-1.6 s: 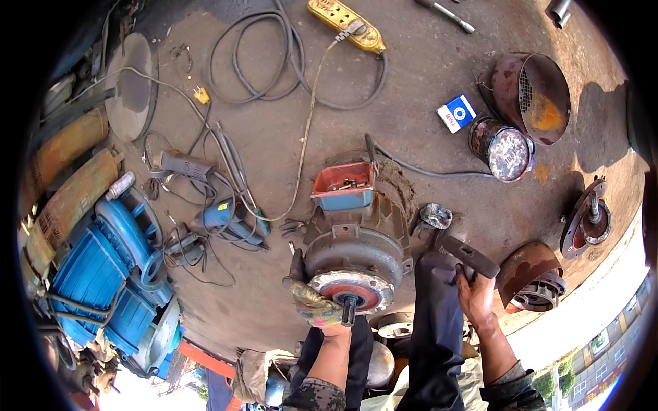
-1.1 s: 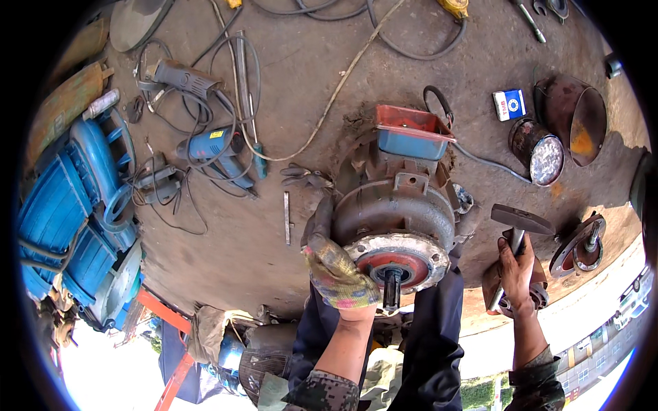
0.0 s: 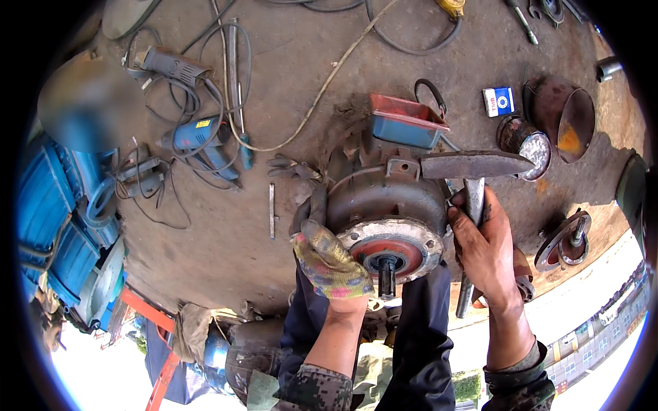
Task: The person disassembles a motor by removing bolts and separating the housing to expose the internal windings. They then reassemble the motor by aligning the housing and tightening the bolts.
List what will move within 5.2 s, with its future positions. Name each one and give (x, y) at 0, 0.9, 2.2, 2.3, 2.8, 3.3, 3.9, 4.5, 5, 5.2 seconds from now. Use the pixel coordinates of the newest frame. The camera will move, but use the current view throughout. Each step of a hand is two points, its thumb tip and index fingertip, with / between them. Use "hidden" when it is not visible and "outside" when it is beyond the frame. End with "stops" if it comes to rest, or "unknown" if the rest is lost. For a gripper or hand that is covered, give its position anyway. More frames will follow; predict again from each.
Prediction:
steel hammer: (474, 193) (502, 201) stops
grey motor end housing with red and white flange: (387, 226) (382, 229) (384, 221) (386, 222) (389, 222) (390, 221) (388, 219) (391, 215) (387, 196) (374, 187)
left hand: (353, 252)/(343, 226) (353, 241)/(312, 228) (348, 220)/(337, 189) (348, 223)/(338, 189) (350, 224)/(344, 192) (350, 226)/(348, 194) (345, 213)/(340, 202) (312, 200)/(308, 200) (310, 167)/(318, 171) (295, 164)/(304, 166)
right hand: (455, 212)/(457, 206) (478, 199)/(455, 192) (458, 231)/(440, 210) (461, 235)/(446, 206) (458, 239)/(445, 220) (453, 237)/(449, 218) (436, 232)/(444, 204) (486, 213)/(485, 203) (442, 174)/(444, 147) (428, 190)/(433, 156)

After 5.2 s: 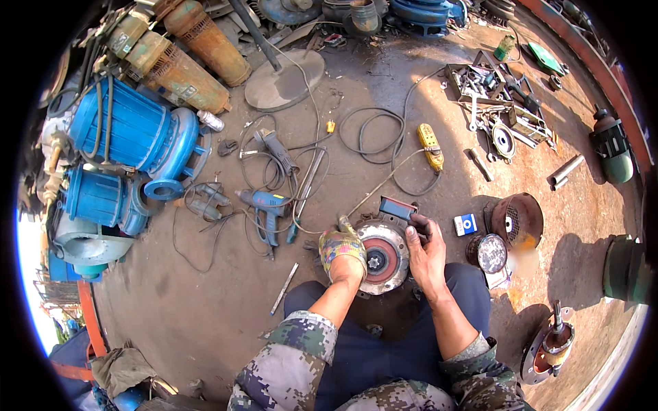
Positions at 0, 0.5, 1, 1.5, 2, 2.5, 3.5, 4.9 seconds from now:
grey motor end housing with red and white flange: (378, 257) (371, 251) (339, 249) (332, 258) (363, 262) (378, 257) (388, 253) (391, 251)
left hand: (341, 219)/(340, 235) (348, 233)/(333, 236) (296, 222)/(309, 209) (291, 228)/(303, 224) (331, 227)/(322, 234) (339, 234)/(330, 228) (363, 224)/(360, 228) (360, 217)/(361, 228)
right hand: (409, 232)/(414, 223) (432, 261)/(436, 250) (481, 262)/(483, 252) (504, 220)/(505, 214) (514, 213)/(515, 207) (431, 279)/(433, 268) (427, 277)/(429, 265) (428, 274)/(437, 256)

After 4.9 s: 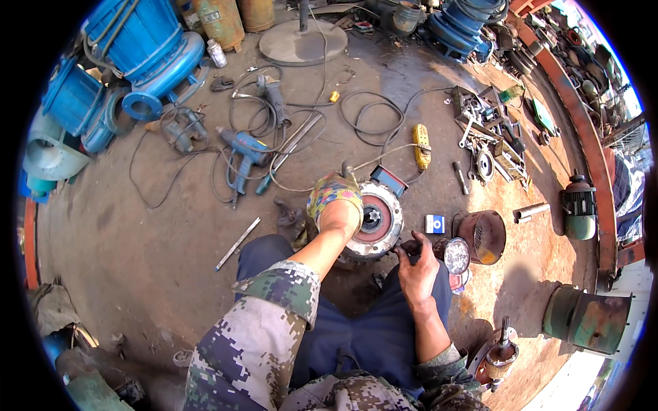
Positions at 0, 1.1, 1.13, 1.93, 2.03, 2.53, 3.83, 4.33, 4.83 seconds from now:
grey motor end housing with red and white flange: (372, 219) (372, 220) (372, 220) (367, 221) (366, 221) (357, 223) (326, 235) (343, 232) (330, 230)
left hand: (353, 176)/(346, 189) (349, 167)/(342, 187) (348, 167)/(341, 187) (342, 166)/(334, 189) (340, 167)/(333, 189) (332, 169)/(326, 189) (295, 200)/(285, 192) (307, 181)/(310, 187) (309, 184)/(302, 191)
right hand: (401, 253)/(414, 236) (400, 252)/(412, 234) (400, 252)/(412, 235) (397, 253)/(409, 236) (396, 253)/(408, 236) (393, 253)/(404, 235) (473, 226)/(474, 226) (486, 232)/(490, 229) (486, 244)/(491, 239)

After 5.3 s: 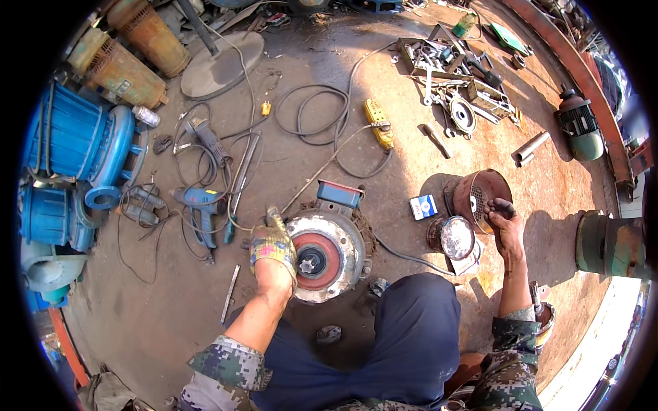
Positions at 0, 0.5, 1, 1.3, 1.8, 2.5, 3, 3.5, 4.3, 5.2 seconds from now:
small dark bolt: hidden hidden hidden hidden hidden hidden hidden (392, 296) (347, 312) (369, 314)
left hand: (273, 212)/(280, 229) (271, 220)/(288, 211) (215, 246)/(224, 231) (246, 306)/(248, 297) (319, 315)/(322, 312) (316, 313)/(319, 311) (328, 323)/(329, 318) (341, 322)/(347, 313) (335, 316)/(343, 313) (286, 294)/(287, 279)
right hand: (490, 215)/(493, 202) (409, 283)/(400, 275) (379, 290)/(374, 280) (360, 306)/(351, 293) (349, 318)/(335, 297) (461, 185)/(463, 181) (471, 178)/(477, 178) (396, 299)/(400, 298) (349, 321)/(348, 315) (369, 321)/(368, 313)

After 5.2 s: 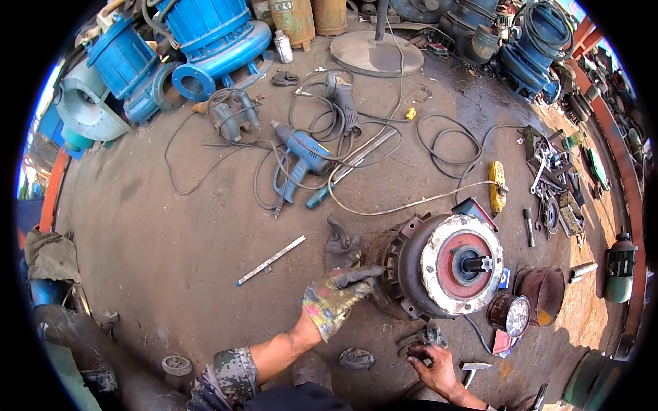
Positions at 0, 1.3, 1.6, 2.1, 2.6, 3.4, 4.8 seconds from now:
small dark bolt: (411, 354) (426, 221) (431, 226) (446, 232) (439, 231) (444, 232) (440, 236)
left hand: (372, 292)/(379, 277) (431, 272)/(415, 219) (449, 281)/(428, 238) (449, 281)/(426, 229) (447, 281)/(432, 229) (446, 274)/(435, 229) (440, 258)/(439, 238)
right hand: (408, 362)/(411, 353) (437, 231)/(439, 212) (438, 233)/(440, 216) (450, 233)/(457, 215) (445, 234)/(446, 223) (448, 237)/(451, 225) (442, 240)/(447, 227)

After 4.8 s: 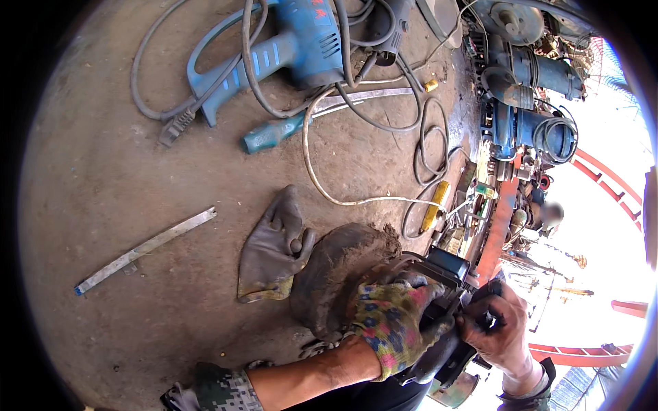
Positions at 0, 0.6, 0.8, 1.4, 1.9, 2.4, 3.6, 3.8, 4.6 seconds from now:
small dark bolt: (458, 315) (454, 310) (454, 311) (428, 291) hidden hidden hidden hidden hidden
left hand: (433, 323)/(432, 293) (435, 321)/(431, 291) (426, 320)/(431, 290) (417, 303)/(418, 280) (327, 263)/(322, 230) (186, 319)/(179, 295) (201, 332)/(192, 312) (200, 339)/(191, 318) (224, 338)/(218, 324)
right hand: (459, 322)/(473, 315) (461, 319)/(465, 311) (460, 318)/(468, 309) (523, 293)/(522, 272) (425, 324)/(433, 317) (402, 296)/(404, 286) (401, 280)/(400, 276) (400, 277)/(398, 275) (388, 277)/(388, 273)

